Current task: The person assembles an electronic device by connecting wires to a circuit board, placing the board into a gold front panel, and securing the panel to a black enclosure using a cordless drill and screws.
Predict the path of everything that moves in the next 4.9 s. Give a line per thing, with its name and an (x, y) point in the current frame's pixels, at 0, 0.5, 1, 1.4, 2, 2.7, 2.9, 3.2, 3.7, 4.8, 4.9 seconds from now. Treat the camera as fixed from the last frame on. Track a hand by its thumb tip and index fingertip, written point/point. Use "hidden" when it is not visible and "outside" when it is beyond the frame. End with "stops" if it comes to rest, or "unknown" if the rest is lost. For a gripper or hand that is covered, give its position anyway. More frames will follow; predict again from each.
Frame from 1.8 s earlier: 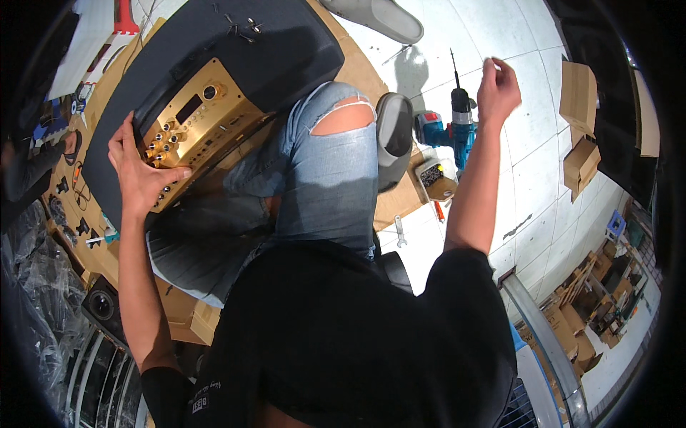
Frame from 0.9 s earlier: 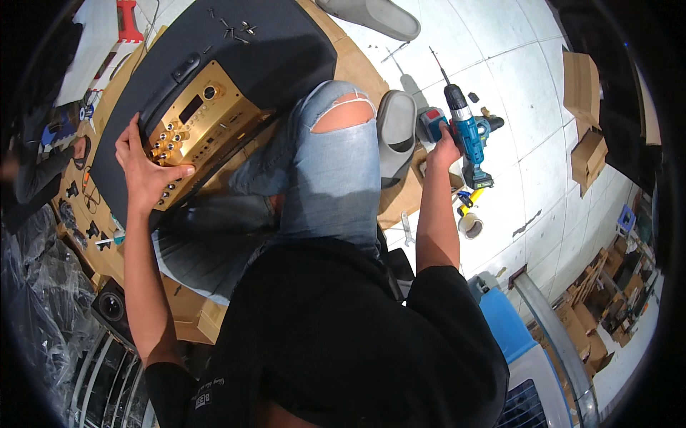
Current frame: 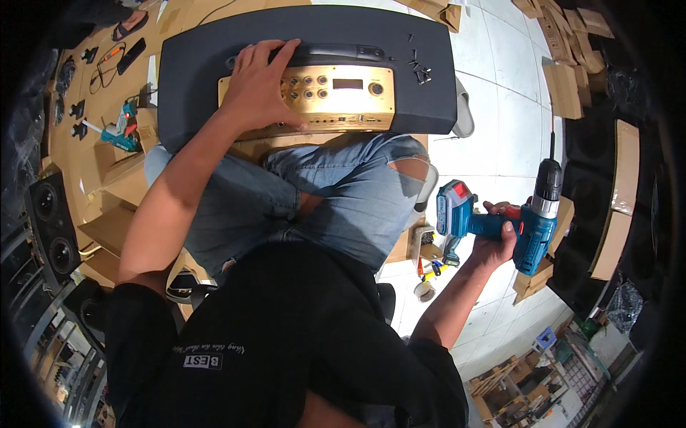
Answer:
blue cordless drill with silver collar: (533, 227) (557, 158) (520, 82) (492, 43) (465, 20) (453, 7) (455, 5) (458, 3) (454, 3) (455, 11) (460, 12)
left hand: (294, 116)/(297, 40) (310, 119)/(320, 39) (309, 119)/(329, 52) (306, 117)/(328, 57) (306, 118)/(330, 58) (303, 116)/(330, 57) (304, 117)/(329, 55) (303, 121)/(328, 57) (305, 119)/(332, 60) (301, 115)/(326, 60) (301, 114)/(328, 61)
right hand: (505, 225)/(516, 200) (510, 183)/(517, 136) (490, 125)/(484, 91) (467, 89)/(460, 63) (449, 70)/(440, 48) (441, 57)/(428, 40) (444, 53)/(432, 41) (452, 51)/(442, 48) (448, 47)/(443, 52) (450, 56)/(439, 56) (454, 58)/(443, 57)

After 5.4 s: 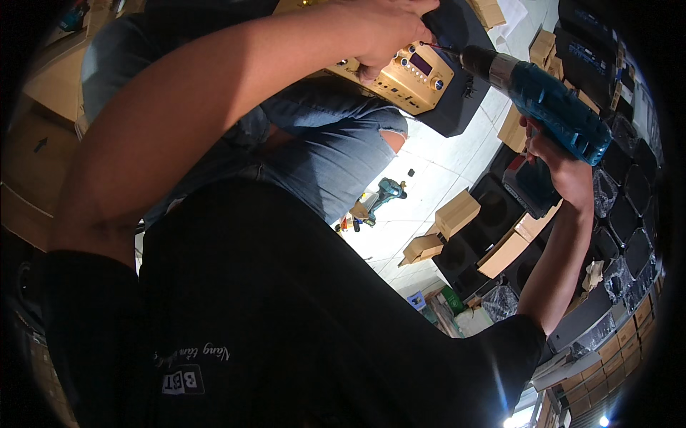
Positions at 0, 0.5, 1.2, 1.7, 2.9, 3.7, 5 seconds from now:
blue cordless drill with silver collar: (550, 108) (550, 104) (435, 221) (380, 186) (400, 210) (357, 282) (373, 262)
small black screw: hidden hidden hidden hidden (458, 142) hidden (379, 149)
left hand: (370, 70)/(430, 36) (368, 74)/(428, 33) (439, 54)/(462, 51) (445, 72)/(451, 73) (450, 142)/(463, 137) (355, 144)/(354, 153) (377, 147)/(387, 142)
right hand: (532, 139)/(528, 129) (533, 132)/(528, 122) (413, 232)/(413, 201) (369, 197)/(363, 178) (381, 223)/(376, 198) (356, 271)/(365, 255) (352, 262)/(366, 239)

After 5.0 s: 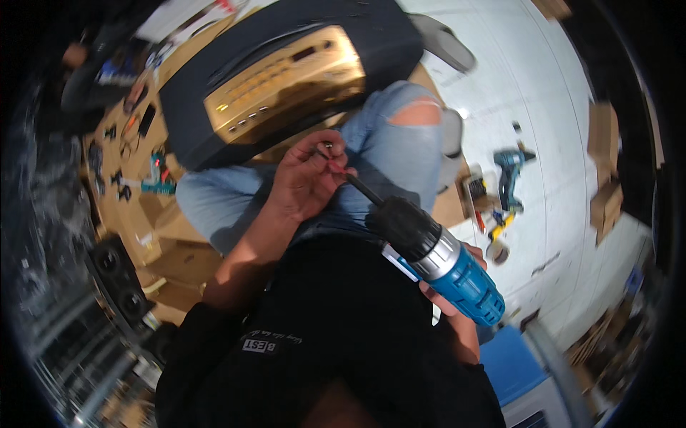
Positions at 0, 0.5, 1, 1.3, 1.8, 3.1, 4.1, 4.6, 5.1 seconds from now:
blue cordless drill with silver collar: (452, 273) (439, 252) (418, 238) (366, 238) outside outside outside (158, 4) outside
small black screw: (326, 149) (214, 173) (203, 159) (204, 154) (211, 101) (210, 89) (208, 92) (208, 92) hidden
left hand: (319, 150)/(332, 136) (201, 185)/(200, 171) (195, 163)/(198, 152) (200, 157)/(207, 149) (210, 105)/(213, 90) (208, 81)/(217, 75) (200, 83)/(209, 73) (198, 82)/(206, 72) (197, 79)/(205, 67)
right hand: (414, 282)/(430, 247) (393, 272)/(406, 250) (377, 258)/(391, 235) (341, 229)/(356, 197) (274, 69)/(265, 30) (179, 5)/(203, 3) (181, 8)/(193, 12) (186, 8)/(196, 19) outside/(211, 2)

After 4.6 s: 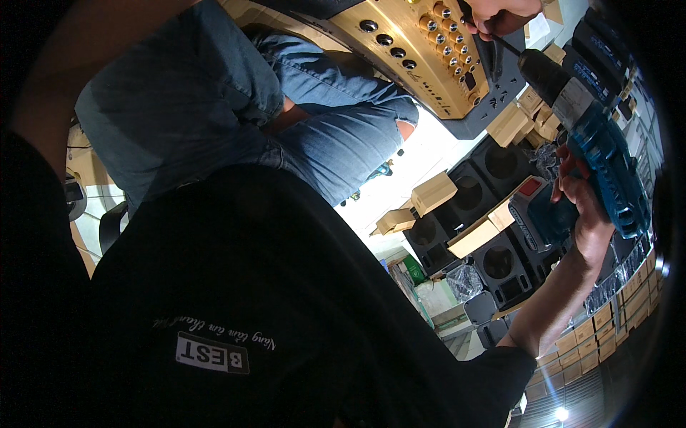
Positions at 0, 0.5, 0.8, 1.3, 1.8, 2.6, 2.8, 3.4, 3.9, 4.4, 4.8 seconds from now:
blue cordless drill with silver collar: (596, 150) (595, 148) (596, 147) (596, 150) (621, 211) (376, 166) (377, 163) (410, 212) (436, 244) (439, 247) (471, 246)
small black screw: (465, 20) hidden hidden hidden hidden hidden hidden hidden (531, 120) (531, 120) hidden
small black screw: hidden hidden hidden hidden hidden hidden hidden (500, 111) (509, 178) (505, 175) (489, 138)
left hand: (485, 13)/(487, 16) (489, 12)/(494, 17) (494, 11)/(498, 16) (502, 9)/(510, 17) (521, 4)/(532, 13) (504, 76)/(515, 75) (490, 76)/(502, 68) (503, 107)/(507, 106) (517, 170)/(517, 169) (508, 172)/(514, 166) (489, 130)/(494, 125)
right hand: (572, 176)/(564, 153) (569, 177)/(564, 151) (570, 174)/(566, 145) (570, 174)/(567, 146) (592, 223)/(594, 193) (364, 181)/(351, 166) (365, 178)/(352, 164) (388, 227)/(388, 198) (410, 253)/(420, 223) (412, 255)/(422, 222) (441, 249)/(458, 233)

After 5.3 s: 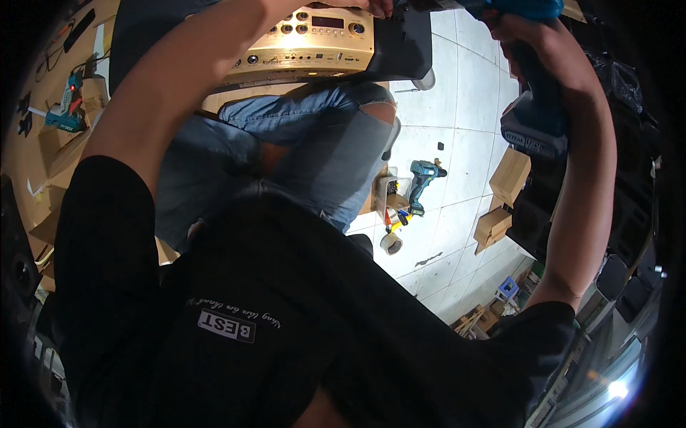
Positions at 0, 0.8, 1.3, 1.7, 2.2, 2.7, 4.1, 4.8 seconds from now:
blue cordless drill with silver collar: (525, 16) (505, 5) (525, 54) (524, 52) (517, 38) (513, 34) (507, 22) (540, 18)
left hand: (373, 14)/(387, 13) (379, 13)/(383, 9) (376, 13)/(382, 8) (376, 10)/(384, 7) (378, 9)/(382, 6) (377, 9)/(382, 9) (379, 10)/(385, 8) outside
right hand: (508, 35)/(504, 38) (483, 7)/(481, 6) (483, 13)/(482, 15) (484, 14)/(485, 16) (482, 17)/(482, 17) (479, 21)/(481, 21) (481, 24)/(478, 19) (532, 48)/(520, 37)

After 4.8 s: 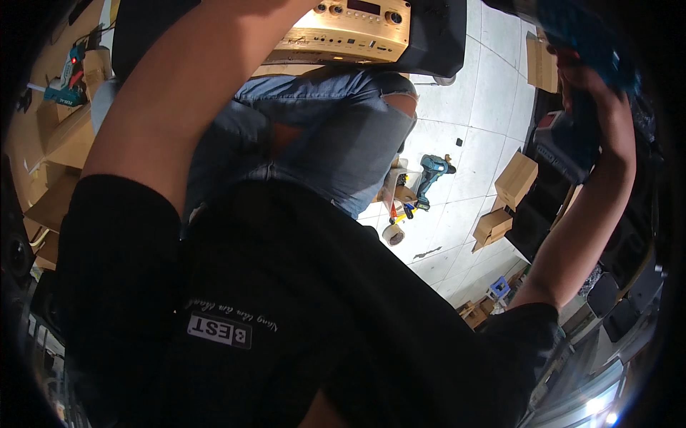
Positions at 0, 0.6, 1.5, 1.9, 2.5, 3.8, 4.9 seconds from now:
blue cordless drill with silver collar: (584, 45) (398, 168) (395, 156) (402, 159) (381, 139) (384, 100) outside
small black screw: hidden hidden outside outside (221, 35) (226, 1) outside
left hand: outside (417, 2)/outside outside outside (194, 42)/(203, 31) (206, 4)/outside outside
right hand: (571, 72)/(560, 56) (394, 185)/(377, 165) (386, 173)/(369, 157) (395, 181)/(376, 163) (346, 175)/(337, 136) (364, 142)/(377, 97) (486, 4)/outside

